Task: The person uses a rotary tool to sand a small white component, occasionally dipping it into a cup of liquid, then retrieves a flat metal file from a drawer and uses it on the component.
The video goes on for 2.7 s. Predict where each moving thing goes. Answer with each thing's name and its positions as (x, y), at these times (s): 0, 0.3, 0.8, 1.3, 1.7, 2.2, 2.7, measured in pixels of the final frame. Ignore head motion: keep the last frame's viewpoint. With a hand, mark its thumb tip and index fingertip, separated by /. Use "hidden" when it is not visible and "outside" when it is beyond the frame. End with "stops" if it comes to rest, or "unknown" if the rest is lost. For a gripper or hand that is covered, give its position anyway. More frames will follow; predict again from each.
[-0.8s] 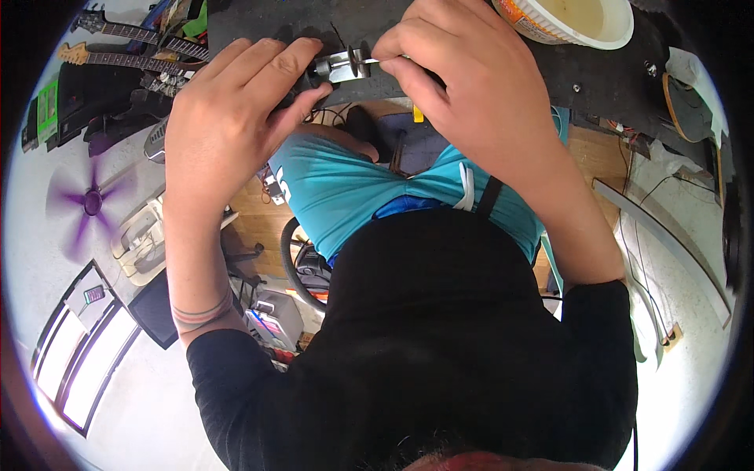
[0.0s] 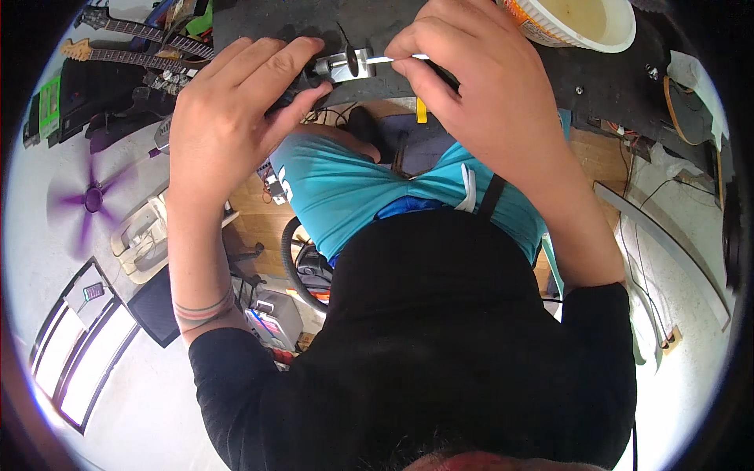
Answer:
small thin white component: (386, 59) (384, 61) (380, 60) (376, 61) (374, 64) (406, 105) (554, 3)
right hand: (407, 64)/(416, 54) (405, 68)/(414, 59) (400, 66)/(411, 60) (394, 68)/(401, 58) (394, 67)/(400, 57) (454, 110)/(451, 98) (587, 3)/outside

